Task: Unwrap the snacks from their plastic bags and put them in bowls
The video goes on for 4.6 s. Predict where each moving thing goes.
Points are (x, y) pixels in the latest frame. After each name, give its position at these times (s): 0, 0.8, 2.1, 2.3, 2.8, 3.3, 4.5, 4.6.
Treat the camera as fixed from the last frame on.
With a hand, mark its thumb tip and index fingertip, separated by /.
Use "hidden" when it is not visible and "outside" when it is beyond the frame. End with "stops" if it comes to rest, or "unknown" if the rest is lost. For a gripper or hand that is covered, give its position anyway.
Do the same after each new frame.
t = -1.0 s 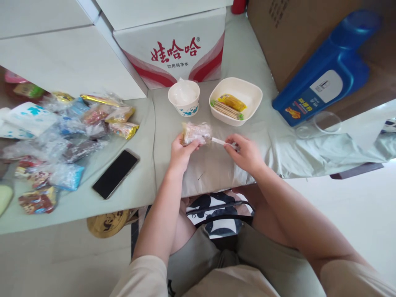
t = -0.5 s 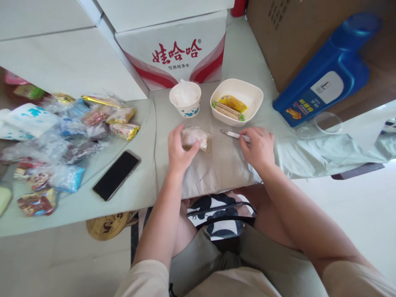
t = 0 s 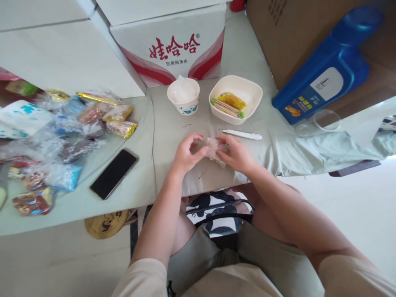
clear plastic wrap: (213, 149) (208, 146) (206, 162) (205, 163) (194, 162) (209, 158) (196, 161) (197, 160)
yellow snack packets: (215, 152) (209, 145) (207, 160) (207, 160) (209, 159) hidden (245, 91) (245, 91)
left hand: (208, 148)/(205, 143) (181, 136)/(180, 134) (185, 171)/(185, 158) (184, 169)/(183, 159) (185, 160)/(174, 157) (180, 147)/(171, 150) (162, 133)/(154, 138) (173, 139)/(163, 137)
right hand: (218, 152)/(212, 140) (245, 136)/(242, 127) (232, 165)/(225, 147) (230, 163)/(224, 150) (212, 170)/(205, 154) unknown

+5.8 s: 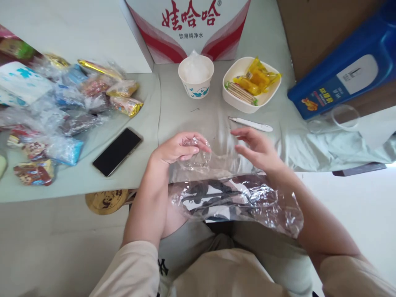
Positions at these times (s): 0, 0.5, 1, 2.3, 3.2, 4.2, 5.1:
clear plastic wrap: (229, 191) (219, 174) (220, 174) (206, 136) (202, 134) (202, 140) (202, 144)
left hand: (203, 153)/(205, 145) (199, 152)/(209, 141) (200, 134)/(194, 136) (197, 167)/(196, 155) (179, 147)/(169, 145) (176, 142)/(170, 144) (169, 135)/(166, 135)
right hand: (234, 146)/(229, 136) (223, 156)/(227, 155) (228, 151)/(226, 144) (229, 151)/(218, 145) (232, 147)/(226, 146) (234, 136)/(237, 139) (235, 136)/(239, 141)

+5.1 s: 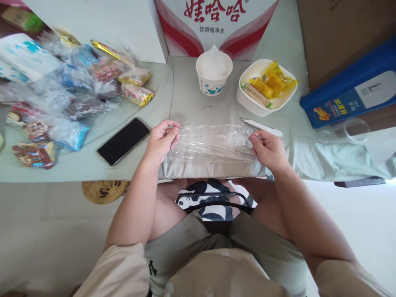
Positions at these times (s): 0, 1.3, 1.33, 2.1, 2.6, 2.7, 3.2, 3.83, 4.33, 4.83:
clear plastic wrap: (213, 142) (221, 144) (221, 144) (217, 140) (195, 164) (196, 147) (215, 133) (235, 142) (233, 126) (238, 135)
left hand: (180, 129)/(177, 129) (187, 136)/(187, 137) (188, 136)/(187, 137) (194, 144)/(190, 140) (183, 132)/(188, 134) (161, 107)/(185, 118) (209, 132)/(211, 127) (229, 117)/(224, 133) (233, 128)/(225, 124) (226, 121)/(221, 131)
right hand: (248, 137)/(249, 142) (255, 137)/(259, 138) (256, 135)/(259, 136) (236, 125)/(234, 113) (212, 155)/(210, 156) (210, 153)/(211, 153) (222, 129)/(220, 123) (248, 127)/(246, 130) (245, 123)/(247, 112) (262, 121)/(255, 130)

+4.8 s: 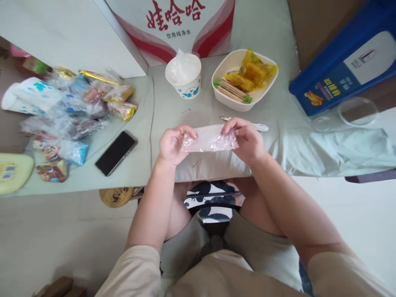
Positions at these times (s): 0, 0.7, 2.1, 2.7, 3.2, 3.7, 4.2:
white craft knife: (255, 125) (255, 125) (255, 125) (255, 125) (255, 125) (255, 125) (234, 122)
clear plastic wrap: (209, 139) (202, 115) (185, 78) stops
clear plastic wrap: (122, 111) (122, 111) (122, 111) (128, 114) (161, 114) (210, 115) (180, 114)
gold-wrapped snack sticks: (123, 111) (123, 111) (123, 111) (129, 114) (161, 114) (208, 115) (179, 113)
left hand: (191, 127)/(190, 137) (211, 130)/(204, 120) (156, 37)/(158, 38) (122, 125)/(129, 108) unknown
right hand: (227, 122)/(224, 132) (209, 129)/(208, 122) (199, 127)/(196, 129) (188, 138)/(186, 139) (189, 137)/(189, 137) (208, 134)/(211, 122) (233, 126)/(225, 118)

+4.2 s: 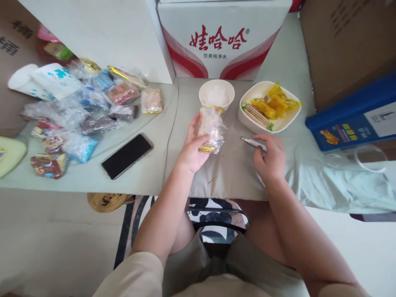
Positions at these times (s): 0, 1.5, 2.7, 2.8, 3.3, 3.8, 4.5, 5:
white craft knife: (256, 144) (235, 143) (255, 146) stops
clear plastic wrap: (211, 130) (225, 129) (227, 156) (230, 156) (225, 154) (220, 153) (218, 163) (214, 170)
gold-wrapped snack sticks: (211, 130) (223, 128) (228, 158) (231, 158) (224, 155) (222, 152) (222, 157) (218, 157)
left hand: (213, 137)/(201, 116) (233, 140)/(216, 123) (222, 152)/(220, 144) (223, 155)/(221, 148) (193, 136)/(193, 137) (183, 149)/(181, 155) (197, 158)/(197, 151) (197, 141)/(195, 149)
right hand: (259, 149)/(251, 141) (241, 154)/(233, 146) (249, 156)/(241, 157) (251, 155)/(245, 159) (270, 150)/(262, 143) (263, 166)/(259, 170) (248, 162)/(244, 155) (226, 169)/(217, 158)

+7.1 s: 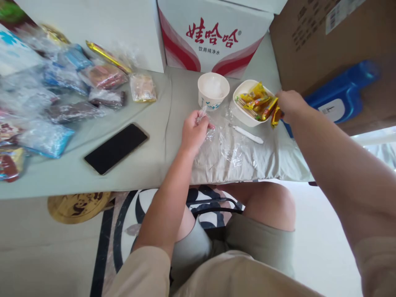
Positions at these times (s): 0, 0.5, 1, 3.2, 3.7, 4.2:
gold-wrapped snack sticks: hidden (271, 106) hidden (259, 111) (256, 112) (261, 118)

